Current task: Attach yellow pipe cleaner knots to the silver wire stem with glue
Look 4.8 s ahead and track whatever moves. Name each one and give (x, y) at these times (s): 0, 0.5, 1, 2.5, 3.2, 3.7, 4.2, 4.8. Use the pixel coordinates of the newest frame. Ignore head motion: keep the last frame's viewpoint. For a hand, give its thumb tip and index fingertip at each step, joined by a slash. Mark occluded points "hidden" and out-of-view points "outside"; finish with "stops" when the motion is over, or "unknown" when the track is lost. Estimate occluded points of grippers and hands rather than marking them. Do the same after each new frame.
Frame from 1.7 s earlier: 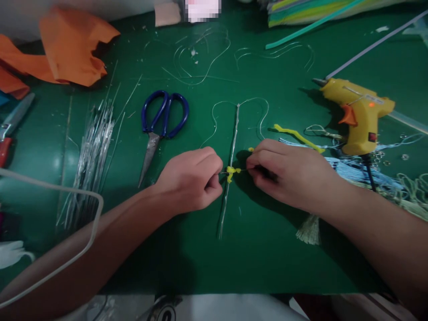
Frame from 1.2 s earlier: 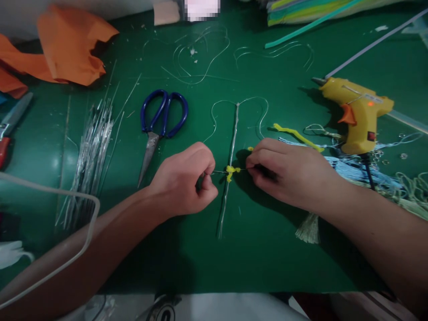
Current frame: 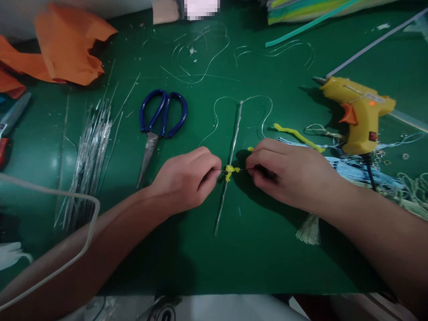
left hand: (214, 171)/(217, 174) (191, 155)/(193, 165) (190, 149)/(195, 141) (226, 182)/(221, 168) (223, 170)/(219, 172) (218, 167)/(221, 164) (216, 168)/(217, 170) (218, 168)/(219, 171)
right hand: (257, 168)/(250, 171) (257, 169)/(250, 171) (256, 169)/(250, 171) (256, 168)/(249, 170) (256, 168)/(249, 171) (256, 168)/(249, 172) (257, 168)/(249, 171) (247, 167)/(247, 163)

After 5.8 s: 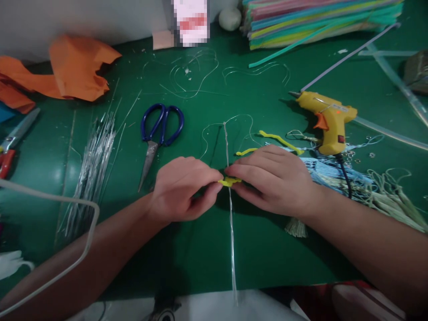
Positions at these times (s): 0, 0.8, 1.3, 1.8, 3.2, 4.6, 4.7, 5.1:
left hand: (218, 183)/(222, 181) (220, 181)/(223, 179) (220, 179)/(221, 178) (208, 175)/(220, 181) (224, 189)/(222, 188) (218, 185)/(222, 186) (220, 187)/(223, 187) (221, 188)/(226, 186)

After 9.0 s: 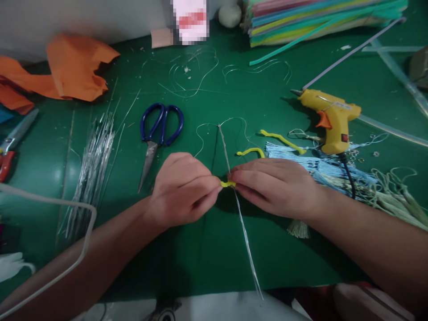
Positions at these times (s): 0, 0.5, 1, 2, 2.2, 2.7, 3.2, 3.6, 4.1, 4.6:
silver wire stem with wing-shaped loops: (231, 177) (231, 176) (232, 177) (233, 177) (233, 178) (234, 178) (240, 184) (240, 184) (239, 187) (238, 188)
short knotted yellow pipe cleaner: (229, 185) (227, 184) (226, 185) (227, 185) (230, 186) (229, 186) (234, 194) (232, 195) (233, 198) (232, 199)
left hand: (217, 185)/(218, 189) (218, 185)/(219, 188) (219, 184)/(219, 188) (218, 184)/(223, 182) (219, 185)/(224, 188) (216, 186)/(225, 190) (227, 198)/(231, 200) (225, 187)/(224, 197) (224, 191)/(220, 200) (225, 195)/(223, 199)
right hand: (236, 182)/(230, 180) (237, 182)/(231, 180) (237, 186)/(230, 184) (238, 186)/(232, 185) (237, 185)/(233, 186) (236, 187)/(235, 190) (238, 197)/(242, 202) (239, 200)/(241, 205) (239, 202)/(243, 209) (239, 203)/(243, 210)

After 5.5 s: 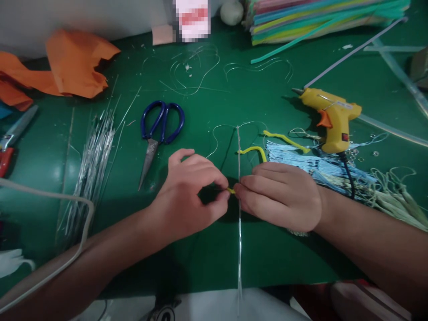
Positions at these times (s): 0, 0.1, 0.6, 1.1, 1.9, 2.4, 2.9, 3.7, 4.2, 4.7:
silver wire stem with wing-shaped loops: (239, 182) (239, 182) (237, 185) (237, 188) (236, 182) (236, 182) (236, 184) (236, 186) (234, 185) (220, 180)
short knotted yellow pipe cleaner: (231, 191) (231, 190) (230, 195) (231, 201) (230, 193) (230, 191) (230, 195) (231, 196) (230, 195) (220, 189)
left hand: (223, 188)/(222, 194) (223, 187)/(220, 193) (225, 196)/(219, 202) (222, 193)/(216, 205) (224, 189)/(221, 195) (223, 185)/(223, 195) (217, 190)/(223, 195) (218, 202)/(221, 205) (213, 202)/(216, 210) (210, 188)/(209, 194)
right hand: (241, 197)/(244, 204) (241, 198)/(244, 205) (238, 200)/(249, 211) (240, 205)/(248, 215) (238, 201)/(237, 206) (239, 196)/(241, 203) (237, 198)/(241, 205) (238, 199)/(241, 206) (237, 198)/(238, 203) (282, 142)/(284, 124)

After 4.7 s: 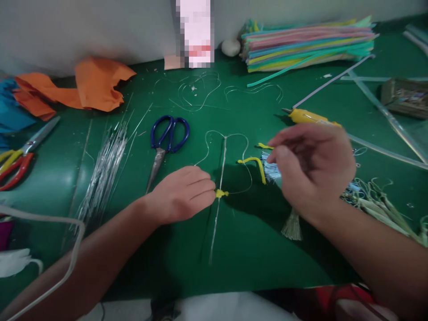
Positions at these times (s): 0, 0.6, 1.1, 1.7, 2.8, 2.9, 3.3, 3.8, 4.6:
bent yellow pipe cleaner: (257, 160) (256, 160) (305, 141) (241, 173) (241, 179) (240, 174) (234, 172) (231, 176) (227, 179)
left hand: (213, 193)/(211, 198) (206, 193)/(207, 194) (213, 201)/(210, 200) (237, 183)/(233, 185) (231, 183)/(234, 177) (227, 178)/(232, 167) (224, 176)/(227, 170) (225, 184)/(221, 180) (217, 182)/(216, 183)
right hand: (272, 154)/(272, 140) (258, 159)/(259, 161) (307, 124)/(318, 117) (243, 179)/(251, 172) (237, 179)/(226, 156) (236, 178)/(228, 160) (235, 179)/(231, 174) (240, 176)/(235, 179) (237, 181)/(236, 186)

